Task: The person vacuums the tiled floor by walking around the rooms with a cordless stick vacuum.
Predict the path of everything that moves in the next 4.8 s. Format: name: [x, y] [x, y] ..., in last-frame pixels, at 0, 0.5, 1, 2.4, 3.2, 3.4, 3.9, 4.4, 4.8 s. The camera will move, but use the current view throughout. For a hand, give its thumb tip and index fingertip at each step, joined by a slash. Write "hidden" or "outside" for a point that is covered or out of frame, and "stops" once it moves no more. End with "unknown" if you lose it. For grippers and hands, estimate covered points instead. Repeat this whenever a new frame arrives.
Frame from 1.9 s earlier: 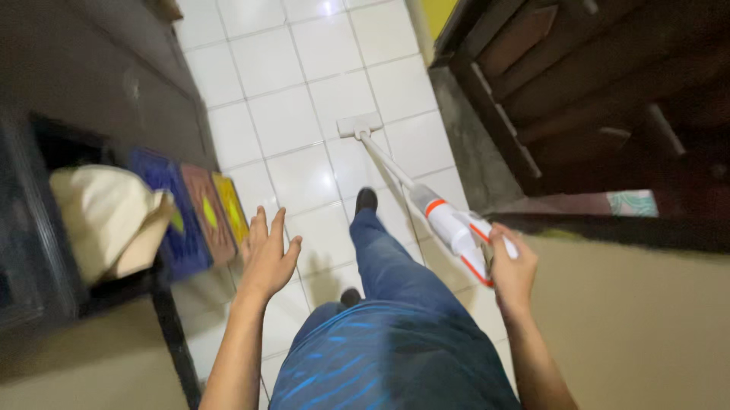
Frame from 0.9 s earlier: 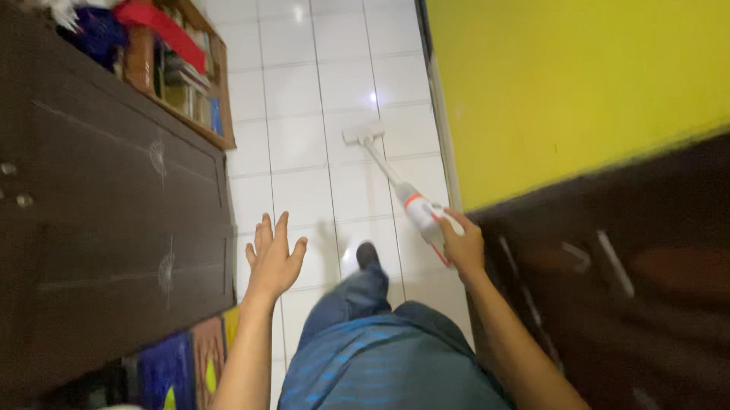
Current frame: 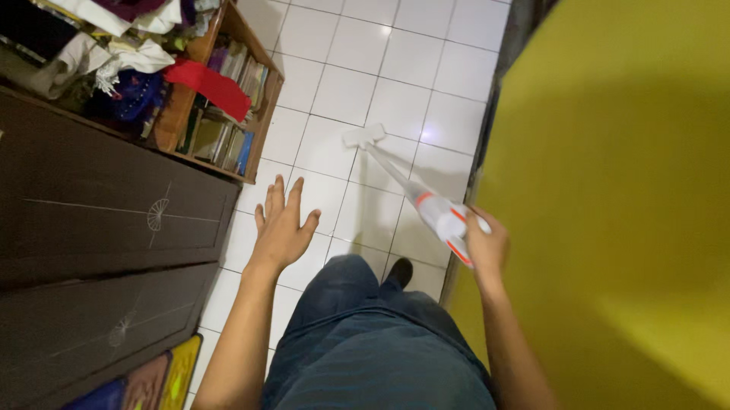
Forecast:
white and orange cordless stick vacuum: [424, 199] [433, 84] outside outside outside outside outside outside outside
left hand: [317, 216]/[298, 182] [333, 106]/[315, 84] [333, 9]/outside outside outside outside outside outside outside
right hand: [470, 216]/[472, 212] [475, 91]/[477, 93] outside outside outside outside outside outside outside

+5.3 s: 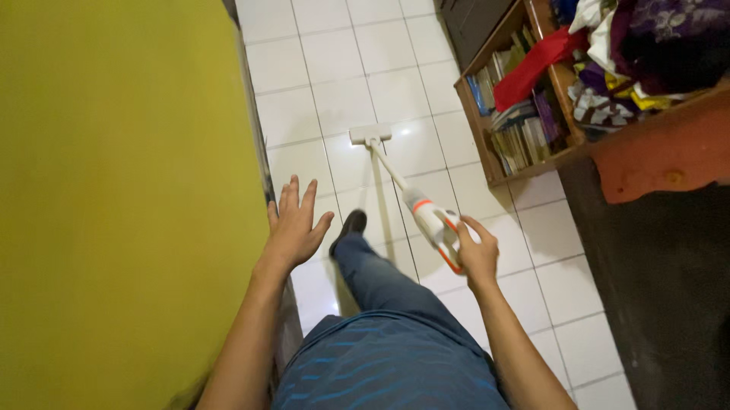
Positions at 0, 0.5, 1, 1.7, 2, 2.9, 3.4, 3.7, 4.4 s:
white and orange cordless stick vacuum: [421, 206] [406, 83] [418, 124] [422, 195] [431, 207] [425, 175] [381, 112] [387, 69] outside
left hand: [331, 215]/[312, 180] [328, 75]/[319, 39] [369, 59]/[385, 37] [394, 76]/[426, 69] [387, 62]/[419, 52] [357, 70]/[382, 47] [330, 44]/[341, 19] [317, 16]/outside outside
right hand: [460, 225]/[461, 220] [432, 99]/[435, 100] [434, 163]/[440, 167] [399, 218]/[401, 228] [417, 232]/[421, 240] [422, 214]/[428, 211] [385, 145]/[391, 144] [399, 100]/[405, 98] [347, 5]/[355, 9]

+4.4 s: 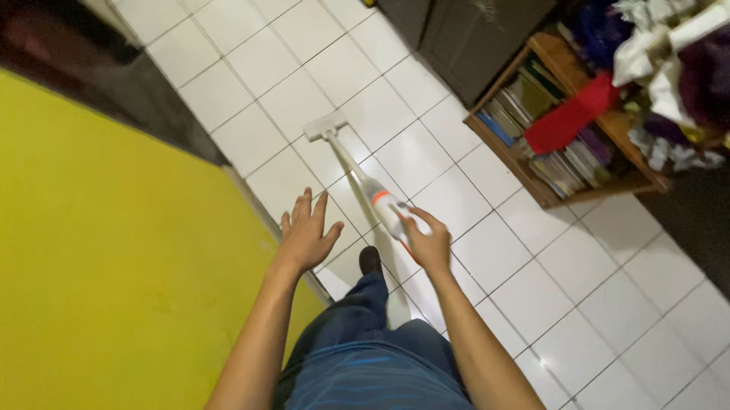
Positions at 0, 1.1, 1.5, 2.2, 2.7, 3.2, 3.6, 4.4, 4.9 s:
white and orange cordless stick vacuum: [380, 197] outside outside outside outside outside outside outside outside
left hand: [341, 225]/[323, 192] outside/[609, 390] outside outside outside outside outside outside outside
right hand: [407, 217]/[411, 209] outside outside outside outside outside outside outside outside

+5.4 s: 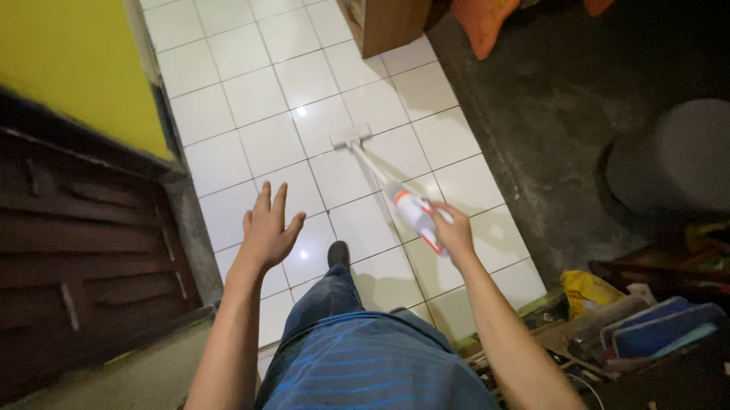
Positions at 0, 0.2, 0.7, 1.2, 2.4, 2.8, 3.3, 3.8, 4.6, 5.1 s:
white and orange cordless stick vacuum: [400, 197] [378, 181] [315, 219] [334, 206] [489, 279] [510, 274] [546, 321] [586, 267] [687, 362] [706, 369]
left hand: [303, 217]/[283, 185] [273, 225]/[247, 195] [208, 289]/[173, 275] [216, 276]/[184, 257] [336, 231]/[325, 197] [389, 238]/[384, 202] [429, 256]/[424, 221] [513, 219]/[516, 183] [556, 280]/[562, 248] [579, 298]/[584, 263]
right hand: [431, 211]/[429, 206] [405, 190]/[402, 185] [343, 226]/[343, 221] [374, 208]/[376, 202] [535, 325]/[535, 320] [536, 308]/[541, 302] [585, 371]/[584, 363] [622, 304]/[626, 301] outside outside

